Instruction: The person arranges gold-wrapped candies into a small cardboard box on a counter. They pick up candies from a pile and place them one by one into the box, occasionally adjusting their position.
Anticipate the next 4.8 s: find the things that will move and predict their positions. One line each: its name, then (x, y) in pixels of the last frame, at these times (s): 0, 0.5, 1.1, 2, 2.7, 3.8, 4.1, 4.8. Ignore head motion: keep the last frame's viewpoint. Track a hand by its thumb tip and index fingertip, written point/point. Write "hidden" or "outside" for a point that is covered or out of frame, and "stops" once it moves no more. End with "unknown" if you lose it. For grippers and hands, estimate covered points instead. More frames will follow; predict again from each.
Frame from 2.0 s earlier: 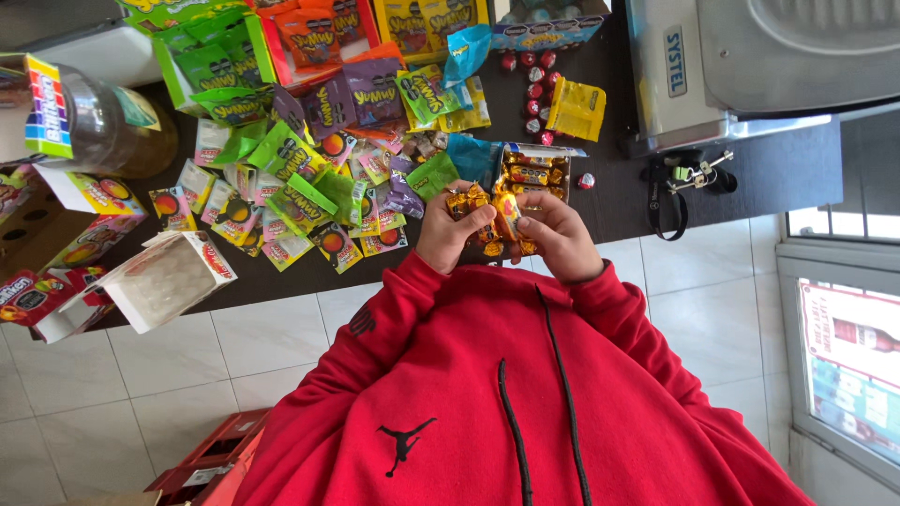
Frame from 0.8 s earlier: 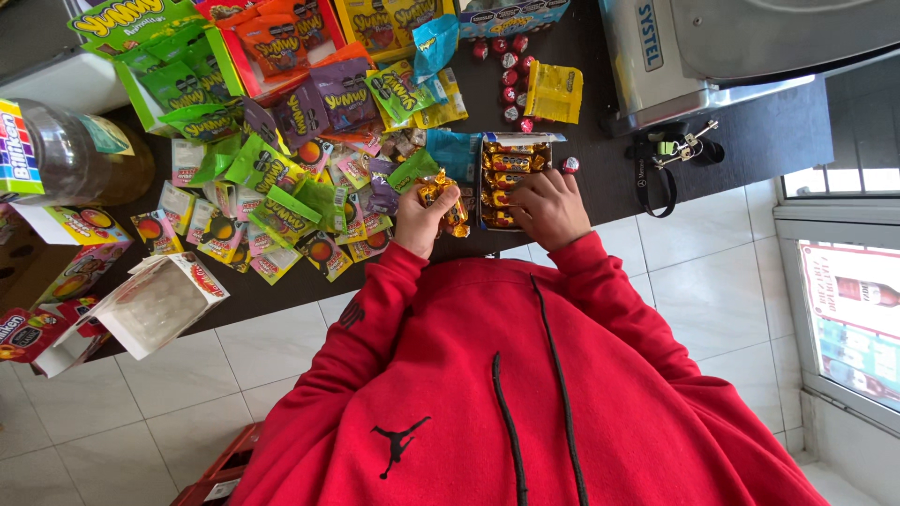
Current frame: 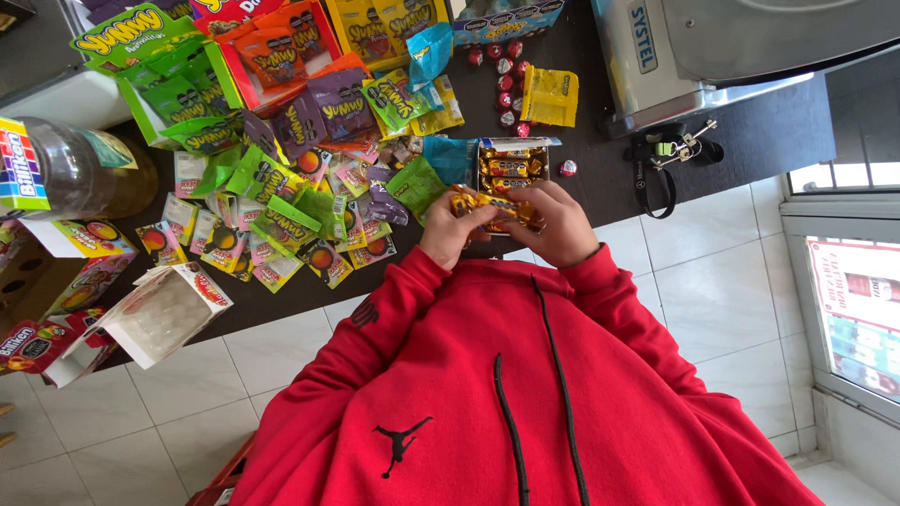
gold-wrapped candy: (465, 202) (428, 190) (442, 193) (494, 185) (485, 169) (515, 153) stops
left hand: (495, 207)/(478, 196) (458, 186)/(446, 195) (470, 190)/(460, 197) (494, 201)/(499, 166) (486, 181)/(494, 160) (503, 159)/(496, 149) (503, 155)/(493, 144) (475, 223)/(463, 215)
right hand: (505, 223)/(510, 193) (515, 232)/(518, 209) (514, 216)/(513, 217) (511, 206)/(513, 184) (532, 180)/(532, 153) (538, 163)/(539, 141) (536, 161)/(540, 143) (550, 197)/(558, 178)

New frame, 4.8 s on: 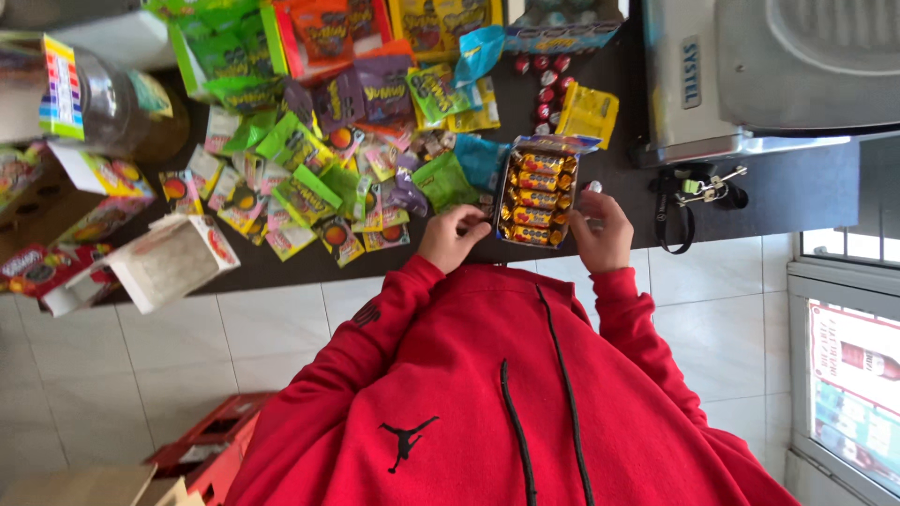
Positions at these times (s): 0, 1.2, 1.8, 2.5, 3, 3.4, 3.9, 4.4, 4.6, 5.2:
gold-wrapped candy: hidden hidden (421, 156) (415, 149) (410, 144) (480, 182) (541, 207) (546, 184) (545, 182) hidden
green candy packet: (442, 183) (421, 187) (416, 191) (434, 189) (425, 190) (447, 197) stops
left hand: (493, 225)/(483, 215) (410, 235)/(409, 214) (380, 209)/(386, 200) (418, 147)/(414, 149) (407, 159)/(410, 133) (474, 188)/(478, 150) (536, 216)/(545, 194) (532, 188)/(532, 181) (534, 184)/(532, 180) (460, 195)/(456, 190)
right hand: (572, 213)/(583, 194) (441, 201)/(435, 180) (425, 210)/(420, 174) (439, 214)/(435, 181) (437, 213)/(433, 183) (465, 208)/(482, 172) (545, 216)/(560, 198) (558, 192)/(568, 179) (557, 190)/(569, 175) (517, 186)/(518, 176)

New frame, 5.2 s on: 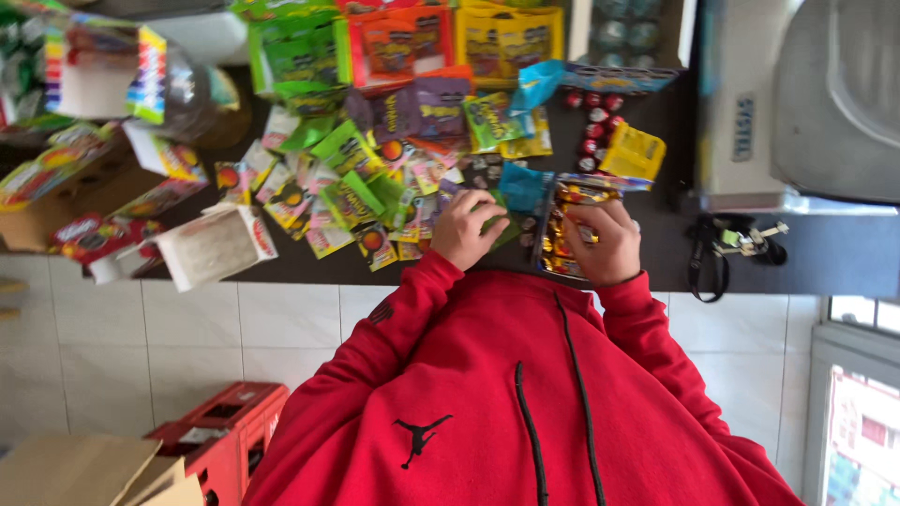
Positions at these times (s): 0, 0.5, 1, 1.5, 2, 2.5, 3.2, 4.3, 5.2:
small cardboard candy box: (577, 225) (581, 225) (581, 225) (581, 225) (581, 225) (583, 226) (582, 228) (594, 234) (621, 238)
green candy packet: (498, 222) (472, 216) (473, 197) (472, 199) (483, 203) stops
yellow candy packet: (633, 152) (633, 152) (633, 152) (633, 152) (633, 152) (633, 152) (621, 138) (593, 134) (598, 136)
round red and silver foil candy: (632, 226) (632, 226) (632, 226) (632, 226) (632, 226) (632, 226) (632, 226) (632, 226) (663, 253)
left hand: (505, 219)/(503, 214) (373, 236)/(372, 233) (371, 268)/(357, 257) (376, 258)/(363, 252) (459, 208)/(448, 212) (557, 236)/(550, 210) (556, 234)/(551, 199) (562, 230)/(571, 195) (587, 229)/(599, 196)
right hand: (565, 218)/(568, 209) (468, 253)/(460, 228) (447, 242)/(456, 208) (454, 237)/(450, 228) (573, 246)/(572, 242) (646, 206)/(651, 200) (613, 146)/(655, 104) (619, 95)/(604, 98) (654, 256)/(657, 237)

